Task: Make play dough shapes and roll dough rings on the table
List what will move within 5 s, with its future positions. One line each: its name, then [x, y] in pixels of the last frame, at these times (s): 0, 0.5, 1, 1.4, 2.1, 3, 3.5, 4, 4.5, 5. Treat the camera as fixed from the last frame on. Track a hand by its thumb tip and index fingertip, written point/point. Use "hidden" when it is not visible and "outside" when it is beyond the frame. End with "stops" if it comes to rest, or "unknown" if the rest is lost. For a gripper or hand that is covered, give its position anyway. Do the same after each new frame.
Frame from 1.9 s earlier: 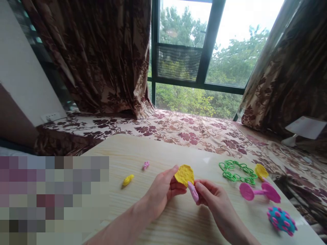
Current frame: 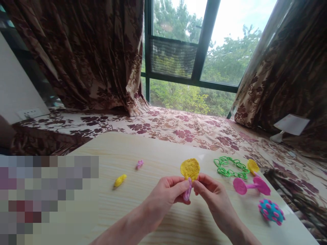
large yellow dough disc with pink handle: [190, 171] [189, 170] [193, 171] [195, 182] [198, 190] [194, 190] [195, 189] [192, 190] [194, 186] [200, 192]
left hand: [191, 180]/[193, 196] [189, 181]/[193, 192] [188, 179]/[191, 189] [186, 183]/[186, 190] [191, 186]/[196, 180] [186, 179]/[190, 185] [190, 183]/[192, 183] [188, 181]/[190, 187] [188, 180]/[193, 175] [194, 184]/[196, 177]
right hand: [195, 182]/[192, 184] [196, 182]/[189, 181] [194, 183]/[189, 180] [198, 181]/[194, 171] [198, 183]/[194, 177] [195, 181]/[192, 181] [195, 182]/[192, 179] [195, 181]/[188, 181] [200, 176]/[191, 174] [199, 179]/[190, 180]

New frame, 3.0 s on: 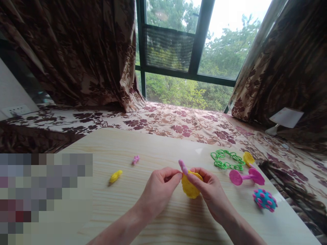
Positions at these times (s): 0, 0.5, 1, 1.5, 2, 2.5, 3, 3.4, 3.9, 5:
large yellow dough disc with pink handle: [191, 184] [192, 182] [188, 183] [190, 180] [196, 186] [195, 187] [196, 186] [198, 176] [192, 164] [188, 167]
left hand: [182, 173]/[186, 179] [186, 176]/[188, 177] [184, 175]/[186, 181] [184, 174]/[189, 169] [190, 178]/[192, 171] [190, 179]/[194, 173] [190, 180]/[193, 173] [187, 177]/[187, 176] [187, 177]/[190, 177] [186, 175]/[189, 182]
right hand: [191, 174]/[188, 175] [191, 176]/[188, 173] [191, 175]/[184, 175] [196, 170]/[188, 168] [195, 172]/[187, 174] [192, 174]/[185, 173] [196, 175]/[191, 166] [201, 169]/[200, 156] [189, 178]/[185, 173] [191, 175]/[184, 180]

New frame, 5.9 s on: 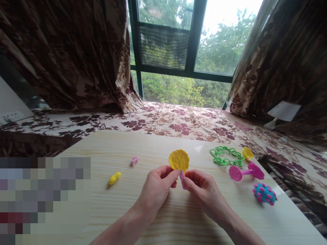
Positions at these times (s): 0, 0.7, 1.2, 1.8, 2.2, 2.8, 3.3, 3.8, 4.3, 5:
large yellow dough disc with pink handle: [179, 162] [181, 163] [179, 172] [176, 176] [174, 176] [174, 178] [175, 176] [175, 173] stops
small yellow dough pan with pink handle: [248, 154] [248, 154] [248, 154] [248, 154] [248, 154] [248, 154] [248, 154] [248, 154] [249, 152] [216, 136]
left hand: [179, 170]/[182, 172] [176, 170]/[180, 178] [180, 171]/[183, 171] [179, 172]/[186, 172] [180, 173]/[186, 174] [182, 175]/[186, 178] [180, 172]/[187, 174] [180, 172]/[182, 171] [183, 173]/[179, 172] [182, 174]/[179, 173]
right hand: [185, 177]/[182, 184] [187, 176]/[185, 184] [188, 176]/[187, 183] [189, 184]/[185, 170] [187, 182]/[184, 175] [188, 183]/[183, 179] [188, 182]/[184, 174] [219, 159]/[214, 151] [251, 149]/[248, 144] [221, 137]/[219, 133]

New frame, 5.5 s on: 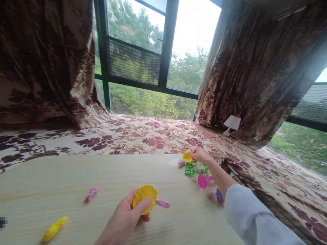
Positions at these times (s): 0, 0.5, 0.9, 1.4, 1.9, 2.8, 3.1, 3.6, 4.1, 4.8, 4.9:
large yellow dough disc with pink handle: [147, 199] [146, 199] [140, 195] [143, 199] [143, 201] [147, 214] [147, 215] [147, 209] [146, 215] [149, 207] [150, 207]
left hand: [153, 197]/[152, 197] [153, 197]/[151, 197] [148, 191]/[148, 189] [148, 194]/[152, 196] [148, 196]/[153, 202] [150, 199]/[155, 196] [151, 201]/[155, 201] [146, 193]/[153, 194] [150, 194]/[153, 196] [154, 202]/[159, 197] [154, 200]/[160, 196]
right hand: [193, 157]/[192, 159] [194, 151]/[194, 155] [158, 193]/[155, 188] [159, 202]/[153, 197] [158, 205]/[153, 208] [157, 207]/[155, 202] [157, 208]/[155, 200] [159, 200]/[158, 191] [159, 199]/[156, 203] [160, 196]/[159, 202] [161, 194]/[160, 201]

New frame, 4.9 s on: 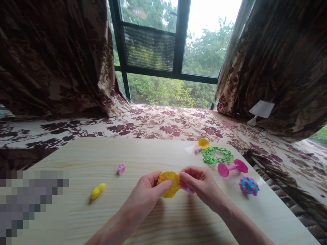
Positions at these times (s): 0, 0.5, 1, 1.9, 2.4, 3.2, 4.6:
large yellow dough disc with pink handle: [170, 184] [169, 185] [170, 185] [173, 189] [173, 194] [174, 193] [173, 197]
left hand: [174, 179]/[179, 176] [175, 180]/[180, 179] [174, 179]/[180, 178] [173, 180]/[181, 179] [173, 183]/[181, 175] [173, 185]/[182, 177] [177, 186]/[183, 187]
right hand: [180, 175]/[179, 181] [180, 176]/[178, 183] [183, 169]/[179, 178] [182, 176]/[178, 175] [180, 182]/[174, 181] [182, 181]/[178, 177] [180, 184]/[175, 180]

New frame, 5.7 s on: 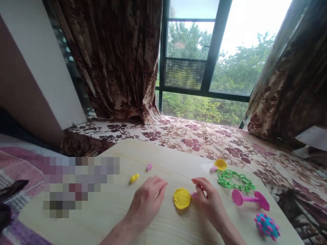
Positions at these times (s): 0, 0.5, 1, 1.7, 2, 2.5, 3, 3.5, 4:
large yellow dough disc with pink handle: [182, 198] [190, 200] [190, 195] [191, 198] [194, 190] [145, 187] [137, 174] [164, 178] [169, 181]
left hand: [167, 188]/[171, 187] [190, 207]/[199, 195] [189, 204]/[198, 194] [190, 207]/[200, 190] [187, 207]/[189, 192] [156, 204]/[162, 197] [143, 189]/[151, 186] [158, 188]/[176, 180] [154, 185]/[174, 179]
right hand: [197, 185]/[191, 182] [205, 197]/[198, 192] [202, 197]/[196, 199] [211, 196]/[206, 183] [211, 203]/[206, 199] [163, 214]/[159, 198] [153, 197]/[149, 183] [179, 177]/[179, 166] unknown

